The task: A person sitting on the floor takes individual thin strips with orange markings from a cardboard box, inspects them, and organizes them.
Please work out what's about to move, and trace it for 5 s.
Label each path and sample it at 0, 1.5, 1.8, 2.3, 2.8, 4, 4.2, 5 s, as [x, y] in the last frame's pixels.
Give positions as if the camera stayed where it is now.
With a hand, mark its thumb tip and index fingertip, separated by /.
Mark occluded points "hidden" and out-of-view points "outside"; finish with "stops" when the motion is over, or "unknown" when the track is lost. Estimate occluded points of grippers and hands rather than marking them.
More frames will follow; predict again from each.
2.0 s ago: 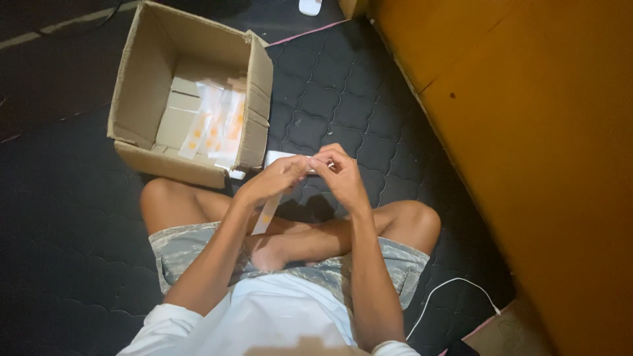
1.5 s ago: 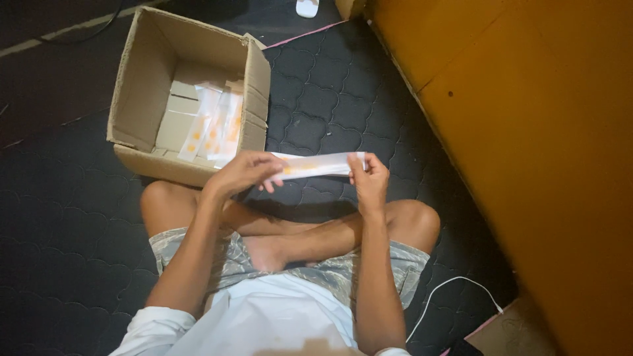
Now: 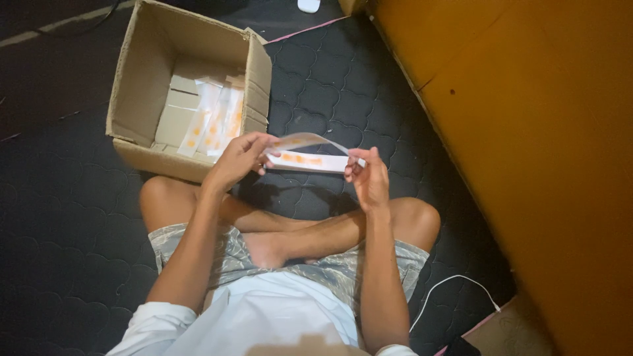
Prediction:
translucent strip with orange markings: [311, 138] [315, 164] [316, 167] [314, 167] [316, 168] [315, 163] stops
translucent strip with orange markings: hidden hidden hidden hidden hidden [240, 138] [240, 138] [335, 130]
left hand: [270, 136]/[278, 141] [290, 168]/[294, 154] [292, 162]/[293, 159] [289, 162]/[290, 159] [293, 174]/[294, 158] [251, 155]/[232, 145] [233, 133]/[233, 137] [303, 139]/[303, 131]
right hand: [374, 146]/[351, 149] [337, 176]/[336, 157] [339, 177]/[338, 163] [334, 182]/[332, 161] [335, 181]/[334, 161] [248, 149]/[262, 113] [242, 142]/[260, 111] [358, 136]/[356, 136]

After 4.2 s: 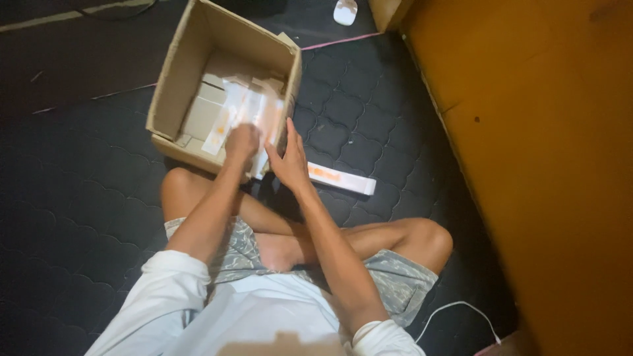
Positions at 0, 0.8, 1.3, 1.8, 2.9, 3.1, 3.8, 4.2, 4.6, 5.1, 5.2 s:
translucent strip with orange markings: [261, 138] [360, 144] [361, 153] [333, 157] [341, 165] [337, 163] [345, 151] [343, 150] [338, 150] [338, 152] [338, 156]
left hand: [256, 132]/[255, 136] [328, 149]/[329, 141] [332, 131]/[328, 147] [347, 158]/[345, 152] [353, 161]/[351, 167] [346, 163]/[348, 166] [318, 140]/[318, 142] [315, 142]/[314, 141] [311, 140]/[310, 139] [310, 142]/[311, 142] [315, 143]/[312, 144]
right hand: [267, 144]/[288, 116] [381, 153]/[379, 153] [387, 153]/[390, 157] [394, 159]/[374, 149] [364, 161]/[359, 156] [375, 160]/[372, 155] [398, 156]/[394, 149] [395, 156]/[391, 149] [387, 152]/[385, 148] [383, 157]/[379, 155] [385, 161]/[381, 158]

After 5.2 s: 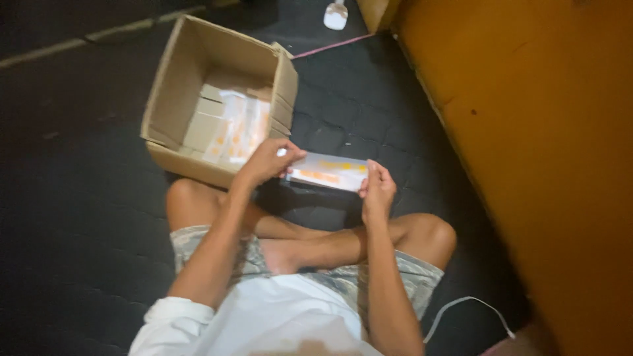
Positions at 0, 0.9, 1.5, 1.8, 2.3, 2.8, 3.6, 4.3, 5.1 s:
left hand: [301, 154]/[299, 155] [300, 154]/[297, 158] [303, 152]/[297, 159] [303, 150]/[295, 160] [302, 159]/[303, 158] [301, 160]/[301, 159] [335, 159]/[330, 155] [294, 154]/[298, 157] [277, 153]/[283, 153]
right hand: [374, 166]/[371, 162] [375, 168]/[368, 162] [380, 163]/[375, 156] [381, 163]/[375, 155] [378, 171]/[375, 166] [379, 172]/[374, 168] [380, 165]/[375, 158] [380, 176]/[376, 170] [354, 168]/[353, 161]

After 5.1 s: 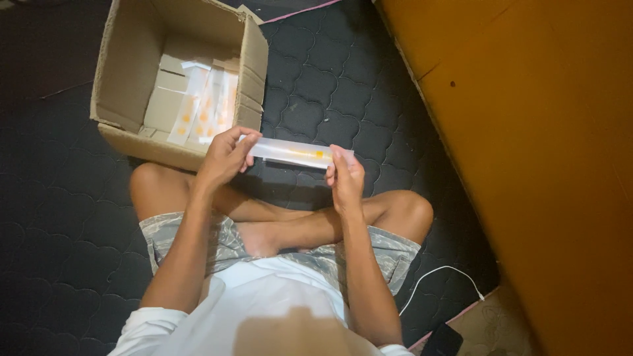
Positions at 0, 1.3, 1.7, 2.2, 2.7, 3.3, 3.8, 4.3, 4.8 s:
translucent strip with orange markings: [296, 151] [297, 147] [297, 149] [296, 150] [296, 149] [298, 150] [313, 149] stops
left hand: [253, 137]/[259, 137] [296, 138]/[307, 139] [296, 140]/[307, 140] [296, 139]/[306, 139] [298, 141]/[308, 141] [301, 145]/[309, 142] [289, 136]/[291, 157] [287, 143]/[294, 141] [287, 139]/[295, 147]
right hand: [336, 152]/[335, 143] [329, 156]/[327, 148] [323, 157]/[319, 167] [321, 157]/[320, 168] [322, 157]/[323, 166] [328, 153]/[322, 168] [339, 150]/[333, 165] [314, 153]/[307, 170] [318, 149]/[308, 169]

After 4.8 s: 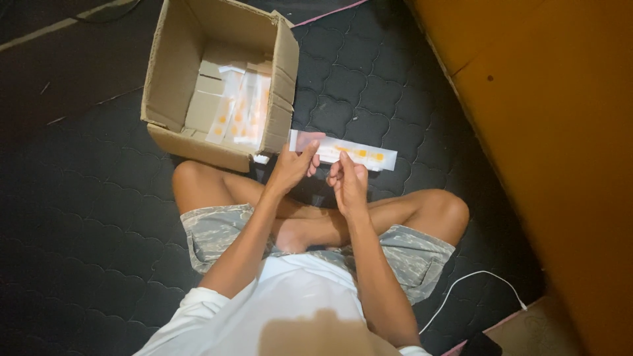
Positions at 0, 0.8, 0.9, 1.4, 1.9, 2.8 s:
left hand: [315, 139]/[322, 147] [314, 142]/[320, 140] [314, 142]/[320, 140] [315, 141]/[321, 139] [311, 137]/[318, 144] [289, 121]/[289, 104]
right hand: [345, 149]/[335, 169] [344, 152]/[336, 169] [343, 152]/[336, 168] [347, 151]/[342, 161] [363, 147]/[349, 162] [394, 151]/[386, 158]

